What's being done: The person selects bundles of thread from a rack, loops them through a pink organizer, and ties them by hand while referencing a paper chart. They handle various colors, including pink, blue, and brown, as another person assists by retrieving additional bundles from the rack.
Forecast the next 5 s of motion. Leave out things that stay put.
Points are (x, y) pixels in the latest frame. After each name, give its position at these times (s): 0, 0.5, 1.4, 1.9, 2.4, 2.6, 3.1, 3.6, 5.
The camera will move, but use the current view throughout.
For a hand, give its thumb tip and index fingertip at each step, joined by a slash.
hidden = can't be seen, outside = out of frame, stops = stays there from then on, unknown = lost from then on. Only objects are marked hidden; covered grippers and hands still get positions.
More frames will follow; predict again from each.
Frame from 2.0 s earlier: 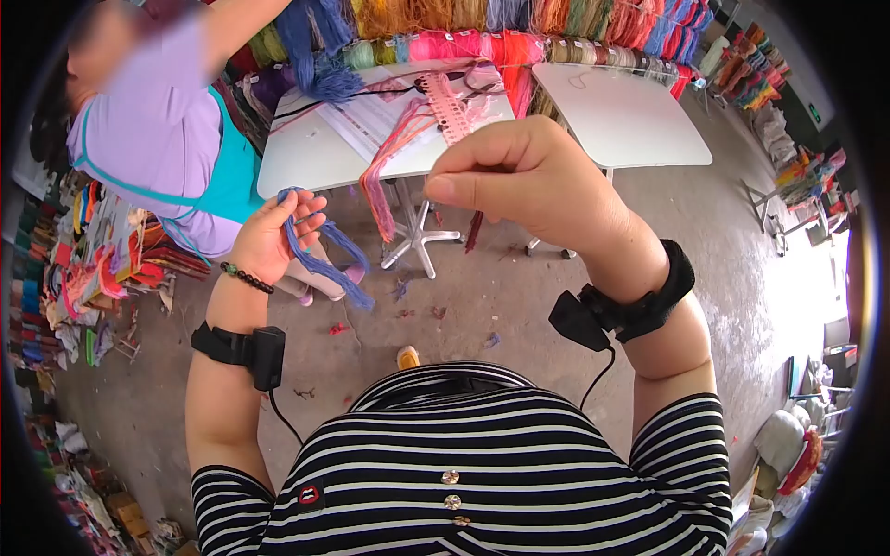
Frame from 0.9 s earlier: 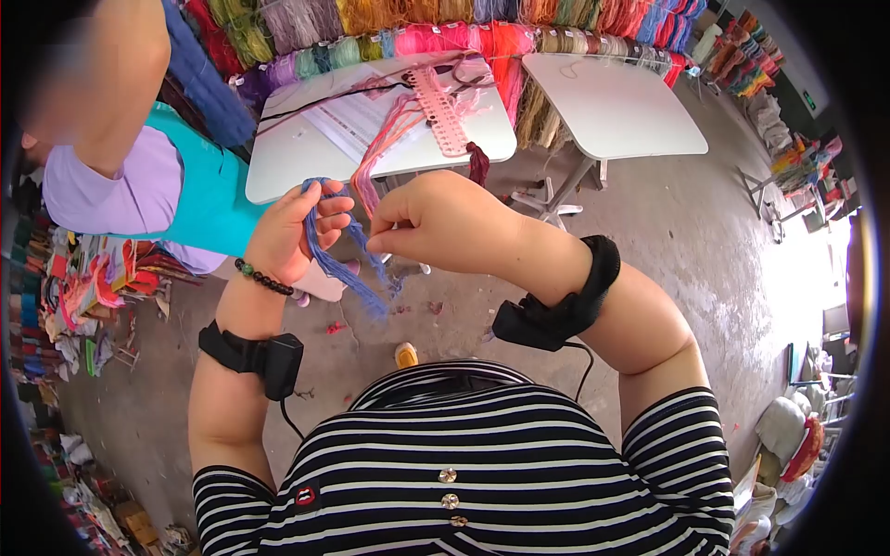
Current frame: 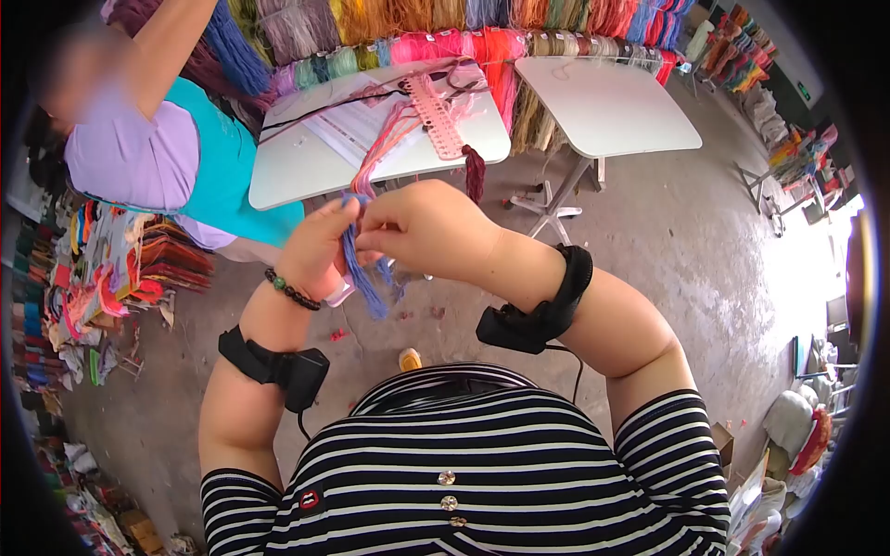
blue thread bundle: (353, 253) (370, 266) (361, 227) (396, 307) (398, 305) (400, 291) (395, 250) (431, 246) (390, 242)
left hand: (355, 198)/(377, 206) (373, 238)/(394, 267) (188, 186)/(193, 193) (394, 272)/(405, 292) (381, 318)/(391, 329) (376, 287)/(385, 301) (347, 285)/(359, 296) (285, 317)/(291, 327) (366, 233)/(377, 242)
right hand: (375, 239)/(377, 231) (400, 256)/(389, 262) (566, 289)/(562, 301) (479, 306)/(472, 220) (416, 315)/(414, 320) (400, 270)/(387, 302) (450, 221)/(446, 244) (632, 164)/(624, 174) (398, 239)/(390, 266)

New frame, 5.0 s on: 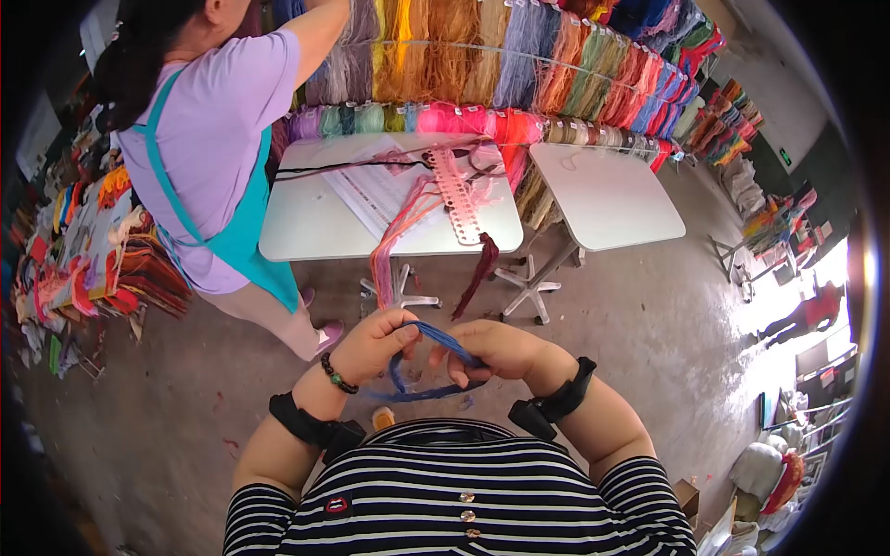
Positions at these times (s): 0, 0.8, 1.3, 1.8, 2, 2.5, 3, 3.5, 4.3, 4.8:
blue thread bundle: (437, 338) (406, 355) (337, 310) (334, 236) (333, 227) (344, 224) (344, 219) (373, 204) (373, 197) (374, 162)
pink thread organizer with threads: (455, 196) (455, 196) (454, 196) (451, 187) (470, 166) (518, 68) (422, 152) (435, 158) stops
thin mauve thread bundle: (345, 165) (345, 165) (345, 165) (345, 165) (362, 158) (399, 96) (332, 154) stops
left hand: (415, 327)/(421, 335) (386, 361)/(406, 339) (323, 282)/(338, 277) (364, 219)/(346, 215) (370, 217)/(346, 203) (375, 218)/(358, 199) (355, 193)/(367, 208) (351, 185)/(359, 197) (348, 175)/(341, 163) (390, 185)/(393, 188)
right hand: (447, 338)/(435, 360) (392, 341)/(393, 362) (457, 247)/(470, 228) (470, 208)/(475, 171) (501, 167)/(494, 153) (529, 85)/(521, 65) (429, 169)/(421, 148) (372, 167)/(367, 188) (392, 161)/(384, 166) (428, 82)/(420, 90)

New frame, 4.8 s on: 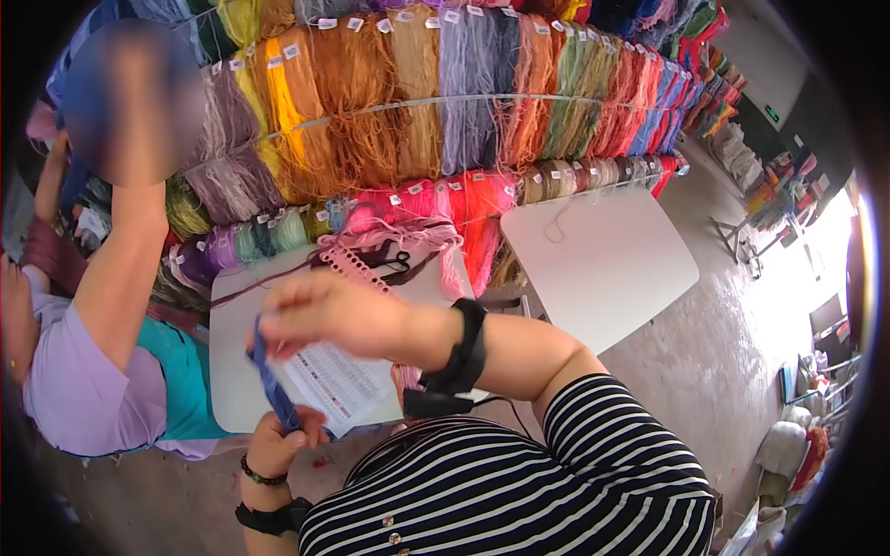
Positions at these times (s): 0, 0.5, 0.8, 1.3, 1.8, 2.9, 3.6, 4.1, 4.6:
blue thread bundle: (274, 386) (323, 364) (312, 346) (320, 348) stops
pink thread organizer with threads: (355, 270) (355, 270) (355, 270) (355, 270) (355, 270) (355, 270) (355, 270) (355, 270) (375, 293)
left hand: (298, 429)/(308, 409) (236, 410)/(247, 412) (280, 407)/(269, 394) (286, 399)/(276, 386) (290, 403)/(280, 391) (286, 396)/(277, 385) (290, 378)/(275, 364) (312, 400)/(289, 370) (313, 402)/(287, 374)
right hand: (275, 319)/(271, 330) (410, 242)/(404, 236) (517, 262)/(513, 261) (493, 327)/(490, 324) (481, 325)/(480, 318) (507, 385)/(509, 383) (528, 457)/(528, 456) (525, 380)/(530, 364) (427, 342)/(439, 293)

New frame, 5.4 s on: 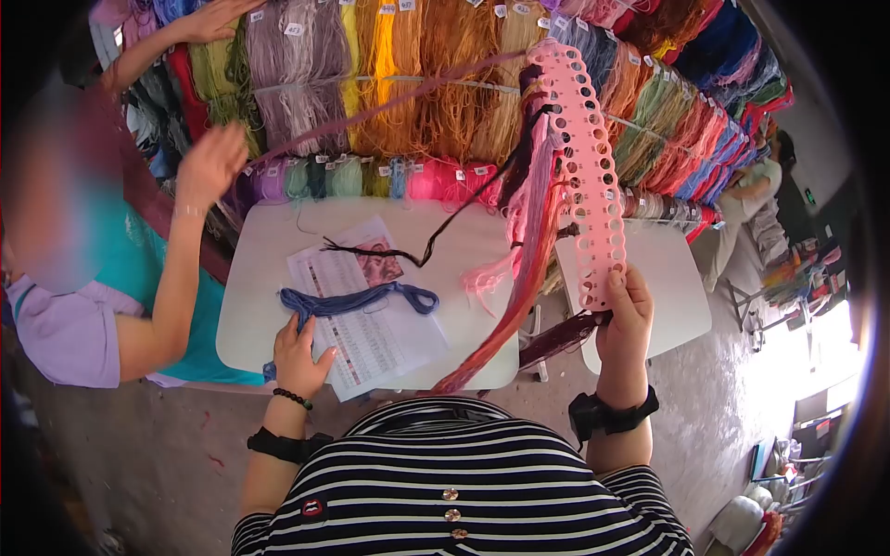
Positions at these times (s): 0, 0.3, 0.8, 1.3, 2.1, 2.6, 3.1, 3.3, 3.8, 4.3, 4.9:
pink thread organizer with threads: (587, 174) (517, 193) (664, 148) (612, 135) (458, 192) (637, 122) (736, 107) (711, 109) (702, 141) (698, 153) (711, 113)
thin mauve thread bundle: (382, 106) (353, 242) (354, 203) (415, 214) (415, 214) (415, 214) (415, 214) (415, 214) (430, 214) (439, 205) (384, 136)
left hand: (331, 353)/(310, 318) (329, 352)/(309, 318) (332, 353)/(316, 319) (329, 349)/(314, 318) (354, 350)/(346, 321) (353, 347)/(344, 322) (351, 346)/(342, 321) (345, 339)/(336, 323) (410, 228)/(416, 212) (409, 202)/(406, 200) (305, 107)/(309, 95)
right hand: (614, 272)/(600, 261) (566, 278)/(552, 270) (676, 240)/(665, 226) (625, 221)/(612, 212) (501, 252)/(487, 252) (666, 190)/(653, 183) (749, 158)/(737, 145) (729, 158)/(716, 144) (723, 187)/(709, 173) (717, 209)/(704, 194) (732, 151)/(716, 137)

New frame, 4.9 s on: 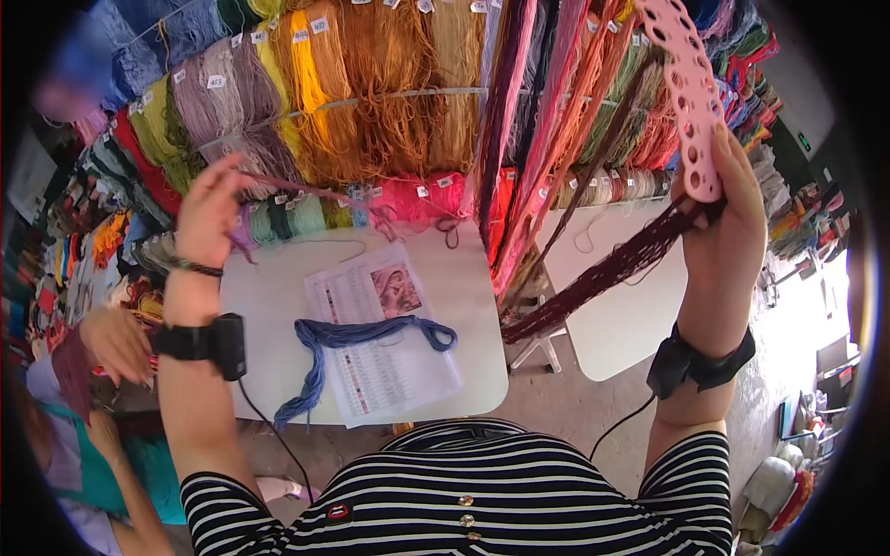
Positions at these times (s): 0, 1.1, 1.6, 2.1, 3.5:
pink thread organizer with threads: (693, 86) (339, 251) stops
thin mauve thread bundle: (306, 192) (76, 342) (154, 384) (110, 429) (150, 390)
left hand: (229, 174)/(234, 157) (22, 340)/(21, 314) (129, 389)/(127, 376) (155, 410)/(185, 407) (68, 478)/(64, 464)
right hand: (727, 140)/(703, 121) (245, 332)/(225, 255) (191, 380)/(206, 383) (167, 402)/(179, 395) (308, 261)/(314, 274)

